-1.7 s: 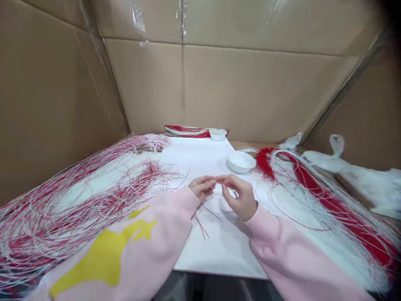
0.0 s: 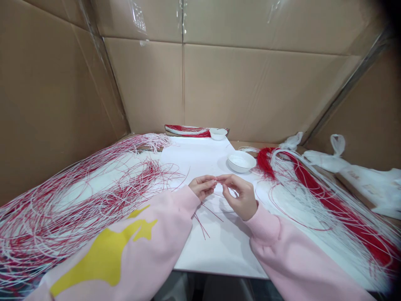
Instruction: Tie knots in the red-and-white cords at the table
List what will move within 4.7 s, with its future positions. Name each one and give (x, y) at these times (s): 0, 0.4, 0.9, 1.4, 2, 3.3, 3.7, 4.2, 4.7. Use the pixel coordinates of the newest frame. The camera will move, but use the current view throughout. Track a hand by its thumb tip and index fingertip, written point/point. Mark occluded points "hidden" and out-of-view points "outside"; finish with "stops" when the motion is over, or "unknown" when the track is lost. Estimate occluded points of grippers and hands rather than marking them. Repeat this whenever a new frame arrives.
left hand: (215, 182)/(215, 179) (215, 183)/(215, 179) (217, 183)/(216, 182) (218, 184)/(216, 182) (219, 184)/(217, 182) (218, 184)/(216, 186) (214, 180)/(212, 183) (206, 179)/(208, 174) (205, 185)/(207, 180)
right hand: (224, 187)/(224, 190) (224, 187)/(224, 190) (225, 189)/(224, 191) (226, 189)/(223, 192) (226, 190)/(224, 192) (220, 187)/(217, 186) (224, 187)/(224, 187) (226, 181)/(223, 182) (219, 188)/(212, 186)

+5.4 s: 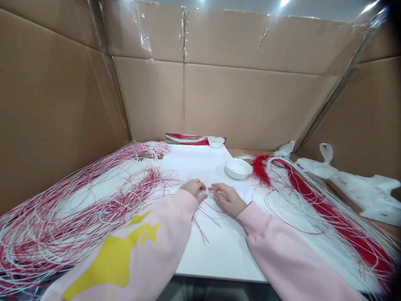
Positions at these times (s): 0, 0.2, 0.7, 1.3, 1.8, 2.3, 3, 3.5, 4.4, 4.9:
left hand: (207, 196)/(206, 191) (207, 195)/(208, 192) (211, 184)/(211, 186) (213, 188)/(212, 186) (213, 188)/(213, 186) (213, 189)/(213, 186) (213, 190)/(214, 188) (214, 189)/(207, 184) (198, 130)/(198, 128) (228, 155)/(229, 156)
right hand: (217, 194)/(213, 195) (219, 189)/(216, 190) (221, 190)/(221, 191) (220, 194)/(221, 194) (221, 194)/(222, 195) (221, 195)/(222, 195) (222, 195)/(224, 196) (222, 195)/(222, 196) (220, 200)/(216, 200) (216, 202)/(213, 201)

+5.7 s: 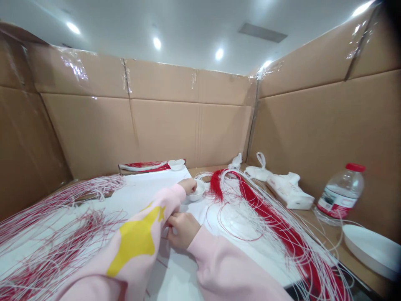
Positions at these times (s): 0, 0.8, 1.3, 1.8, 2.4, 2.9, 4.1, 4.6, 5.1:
thin red-and-white cord: (165, 229) (162, 233) (160, 238) stops
left hand: (200, 186)/(198, 187) (163, 215)/(161, 210) (159, 224)/(157, 218) (159, 225)/(157, 219) (160, 226)/(158, 220) (161, 228)/(158, 221) stops
right hand: (172, 231)/(168, 230) (174, 218)/(170, 219) (169, 230)/(168, 231) (168, 231)/(166, 232) stops

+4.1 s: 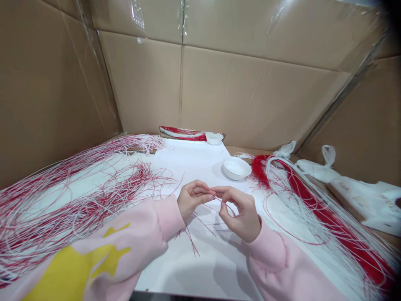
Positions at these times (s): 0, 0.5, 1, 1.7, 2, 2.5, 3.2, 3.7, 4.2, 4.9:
thin red-and-white cord: (213, 208) (213, 209) (213, 208) (213, 207) (213, 206) (212, 203) (207, 206) (206, 207) (203, 207) (208, 207)
left hand: (212, 199)/(207, 191) (213, 200)/(208, 192) (214, 200)/(208, 192) (213, 199)/(213, 194) (213, 197)/(212, 198) (209, 191)/(207, 194) (197, 194)/(200, 188) (198, 195)/(199, 191) (201, 198)/(199, 194) (202, 193)/(200, 192)
right hand: (223, 207)/(223, 208) (222, 206)/(223, 208) (222, 205)/(222, 207) (221, 202)/(220, 204) (219, 202)/(219, 204) (221, 200)/(219, 198) (217, 194)/(209, 187) (214, 195)/(209, 196) (209, 203)/(208, 206) (217, 188)/(218, 191)

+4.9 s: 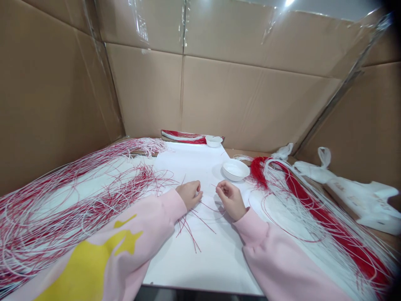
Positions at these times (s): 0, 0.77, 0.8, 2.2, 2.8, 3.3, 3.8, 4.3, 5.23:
left hand: (202, 193)/(200, 193) (211, 191)/(207, 194) (212, 191)/(208, 193) (213, 195)/(211, 191) (213, 196)/(211, 192) (213, 197)/(210, 193) (213, 197)/(210, 193) (213, 198)/(210, 193) (214, 198)/(213, 195)
right hand: (217, 188)/(218, 191) (219, 190)/(219, 192) (219, 190)/(219, 193) (221, 201)/(223, 202) (221, 201)/(223, 201) (220, 201)/(223, 202) (220, 201)/(222, 203) (220, 202)/(221, 203) (218, 200)/(219, 202)

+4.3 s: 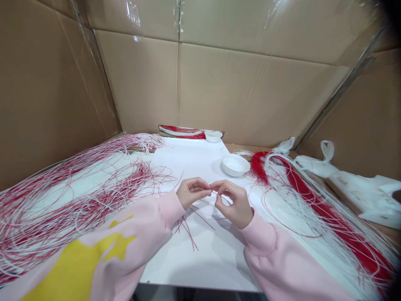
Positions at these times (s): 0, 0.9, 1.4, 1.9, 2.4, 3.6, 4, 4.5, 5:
left hand: (212, 194)/(208, 189) (212, 194)/(211, 191) (211, 192)/(209, 193) (208, 186)/(206, 187) (198, 180)/(201, 179) (206, 193)/(202, 195) (207, 187)/(204, 189) (208, 190)/(208, 187) (208, 190)/(206, 187)
right hand: (219, 198)/(220, 199) (217, 197)/(217, 199) (214, 196)/(212, 193) (217, 189)/(216, 190) (214, 191)/(209, 192) (214, 187)/(213, 191) (217, 188)/(216, 189) (217, 194)/(216, 195) (217, 194)/(216, 196)

